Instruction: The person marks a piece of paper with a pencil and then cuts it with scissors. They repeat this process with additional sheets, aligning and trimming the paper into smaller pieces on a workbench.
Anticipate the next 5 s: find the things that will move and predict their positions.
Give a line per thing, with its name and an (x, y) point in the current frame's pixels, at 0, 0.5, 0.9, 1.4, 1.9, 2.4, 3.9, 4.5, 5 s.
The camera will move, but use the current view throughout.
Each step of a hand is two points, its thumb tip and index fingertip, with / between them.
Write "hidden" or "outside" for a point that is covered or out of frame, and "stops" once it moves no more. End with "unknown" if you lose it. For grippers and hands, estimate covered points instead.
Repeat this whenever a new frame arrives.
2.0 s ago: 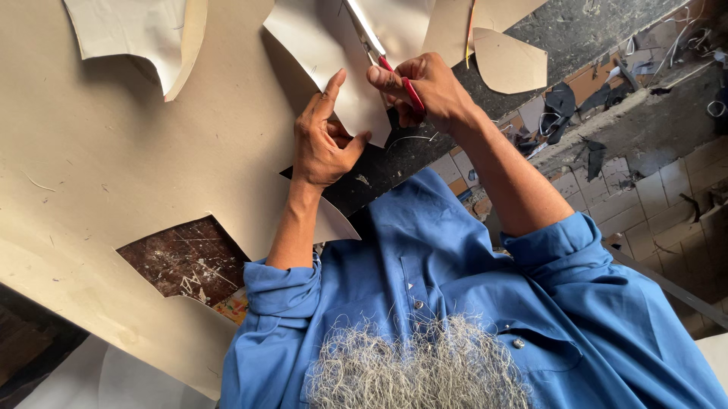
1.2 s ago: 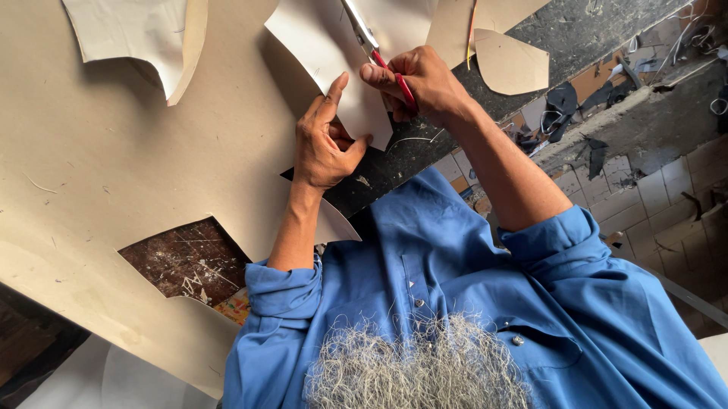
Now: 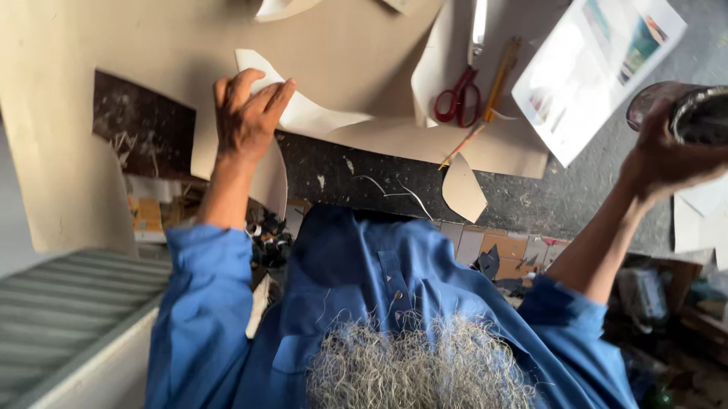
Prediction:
white paper pattern piece: (298, 108) (232, 142) (232, 142) (232, 142) (247, 119) (246, 118) (267, 123) (44, 213) outside
metal glue can: (682, 116) (364, 81) (399, 64) (394, 64) (375, 53) stops
orange-handled glue brush: hidden (356, 58) (455, 38) (449, 121) (296, 103) (346, 129) (379, 47) stops
left hand: (279, 90)/(295, 73) (381, 109)/(325, 48) (404, 97)/(365, 36) (396, 104)/(350, 26) (251, 86)/(239, 72) (252, 82)/(239, 66) (226, 92)/(217, 91) (235, 184)/(174, 136) (78, 227)/(66, 228)
right hand: (658, 96)/outside (349, 111)/(345, 74) (426, 29)/(427, 44) (411, 117)/(426, 119) (258, 110)/(257, 104) (309, 130)/(318, 130) (348, 75)/(382, 40) (237, 173)/(208, 164) (58, 177)/(38, 152)

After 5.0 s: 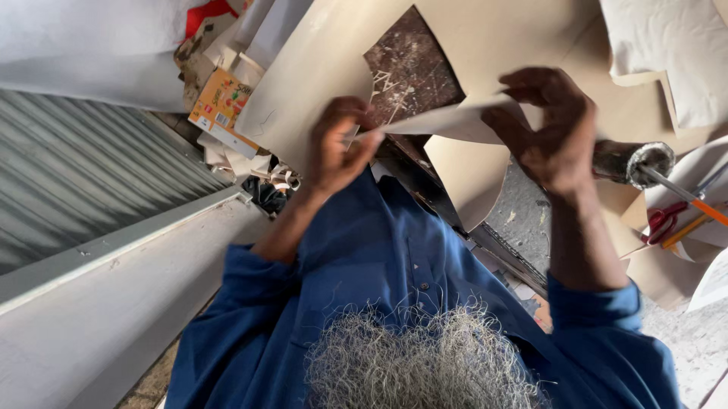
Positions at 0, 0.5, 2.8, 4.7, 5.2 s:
white paper pattern piece: (449, 120) (336, 102) (308, 97) stops
left hand: (378, 135)/(369, 128) (328, 69)/(312, 48) (271, 130)/(261, 129) (276, 127)/(266, 124) (275, 126)/(264, 122)
right hand: (491, 116)/(507, 87) (324, 80)/(331, 42) unknown

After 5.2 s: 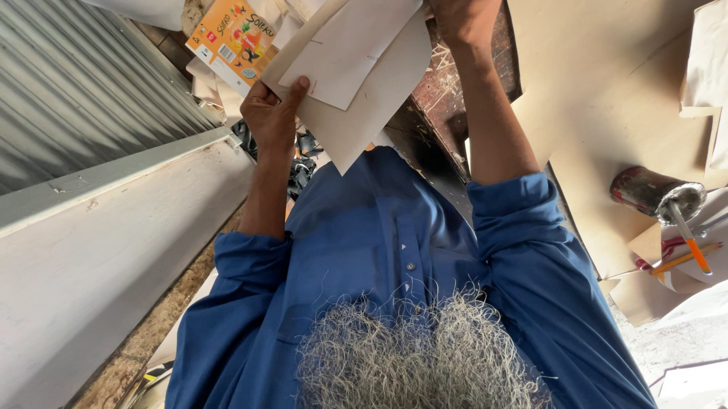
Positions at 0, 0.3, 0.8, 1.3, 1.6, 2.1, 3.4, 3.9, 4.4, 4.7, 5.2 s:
red-handled scissors: (685, 236) (685, 236) (685, 236) (685, 236) (685, 236) (707, 167) (503, 112) (515, 91) (532, 66) (646, 123) (600, 240)
white paper pattern piece: (349, 45) (348, 46) (341, 56) (261, 79) (131, 232) (205, 58) (349, 66) (347, 73) (343, 80) (353, 82) (489, 99)
beige cardboard piece: (369, 89) (367, 89) (348, 96) (276, 108) (157, 244) (218, 85) (347, 113) (346, 117) (347, 112) (340, 105) (463, 104)
left hand: (303, 78)/(289, 67) (303, 78)/(289, 68) (305, 80)/(290, 68) (199, 146)/(190, 128) (145, 269)/(140, 260) (140, 134)/(162, 127) (310, 85)/(316, 82) (307, 91)/(300, 87) (302, 101)/(313, 84) (306, 56)/(302, 28) (500, 50)/(513, 44)

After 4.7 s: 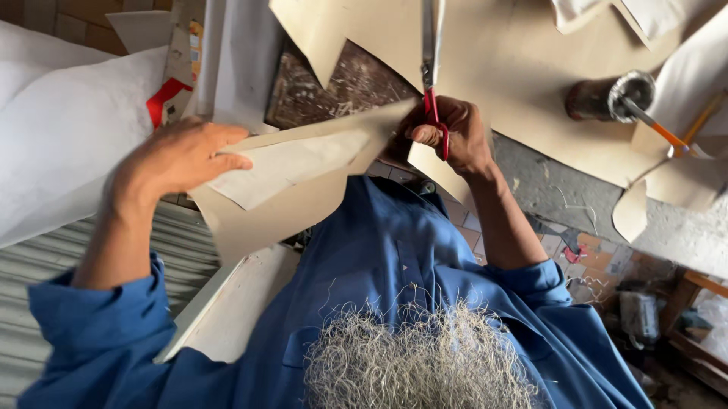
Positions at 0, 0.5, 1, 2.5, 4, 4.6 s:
red-handled scissors: (429, 82) (543, 163) (664, 187) outside stops
white paper pattern piece: (290, 162) (380, 116) (461, 82) (492, 84) (524, 76) (523, 77)
pencil and yellow craft knife: (720, 122) (720, 122) (720, 122) (642, 204) (551, 27) (549, 25)
beige cardboard piece: (290, 182) (361, 132) (445, 90) (467, 76) (485, 58) (482, 57)
left hand: (246, 167)/(240, 151) (356, 87)/(367, 76) (451, 31)/outside (488, 69)/(493, 30) (510, 70)/(518, 14) (509, 71)/(519, 14)
right hand: (416, 139)/(410, 119) (489, 212)/(500, 203) (634, 212)/(649, 204) (676, 212)/(655, 185) (558, 4)/outside (555, 6)/outside

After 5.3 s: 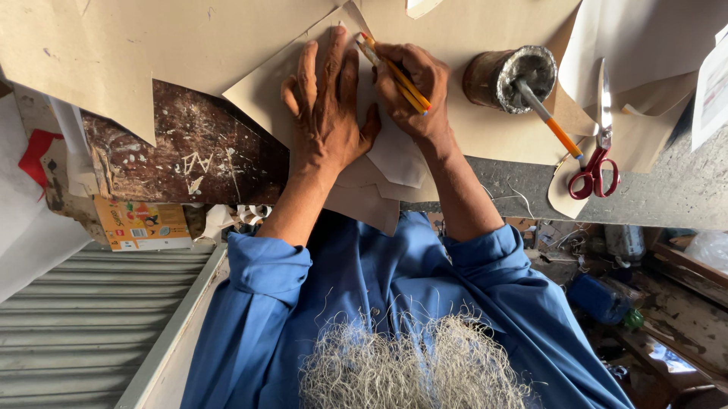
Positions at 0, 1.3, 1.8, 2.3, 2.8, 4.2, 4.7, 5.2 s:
white paper pattern piece: (381, 119) (381, 110) (382, 104) (382, 101) (382, 100) (386, 103) (390, 102) (349, 128)
pencil and yellow craft knife: (395, 74) (417, 102) (428, 115) (428, 116) (432, 127) (454, 164) (459, 173) (485, 194)
beige cardboard piece: (330, 108) (337, 105) (335, 97) (337, 95) (339, 94) (342, 95) (343, 92) (335, 152)
left hand: (368, 112)/(348, 53) (370, 109)/(364, 64) (371, 99)/(359, 52) (381, 96)/(360, 48) (388, 97)/(362, 50) (388, 102)/(361, 43) (389, 100)/(359, 44) (312, 116)/(282, 118)
right hand: (385, 67)/(380, 49) (406, 92)/(403, 77) (419, 104)/(414, 92) (420, 107)/(417, 94) (424, 119)/(421, 104) (446, 154)/(444, 138) (455, 165)/(453, 151) (476, 184)/(474, 169)

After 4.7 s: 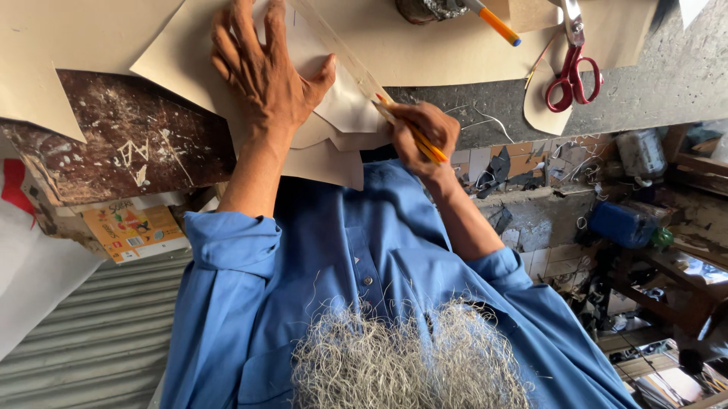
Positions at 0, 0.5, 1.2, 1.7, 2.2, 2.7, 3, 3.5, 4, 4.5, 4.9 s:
white paper pattern piece: (324, 66) (294, 104) (320, 131) (270, 108) (293, 95) (296, 93) (298, 93) (297, 94) (294, 92) stops
pencil and yellow craft knife: (409, 128) (438, 146) (409, 126) (411, 113) (289, 47) (287, 39) (286, 37) (302, 46) (317, 53) (326, 55) (328, 57)
beige cardboard piece: (271, 64) (286, 131) (328, 148) (290, 108) (303, 88) (302, 86) (303, 85) (301, 83) stops
left hand: (325, 65)/(273, 6) (251, 97)/(220, 105) (322, 84)/(276, 27) (231, 70)/(199, 59) (256, 69)/(222, 28) (261, 76)/(222, 23) (261, 76)/(223, 22) (258, 74)/(221, 21) (256, 72)/(219, 23) (256, 70)/(223, 22) (250, 77)/(217, 22)
right hand: (404, 121)/(398, 107) (426, 137)/(423, 121) (395, 118)/(392, 99) (393, 106)/(390, 85) (275, 48)/(265, 26) (270, 39)/(261, 18) (269, 34)/(262, 16) (286, 45)/(278, 27) (295, 44)/(290, 32) (308, 54)/(301, 38) (309, 57)/(303, 43)

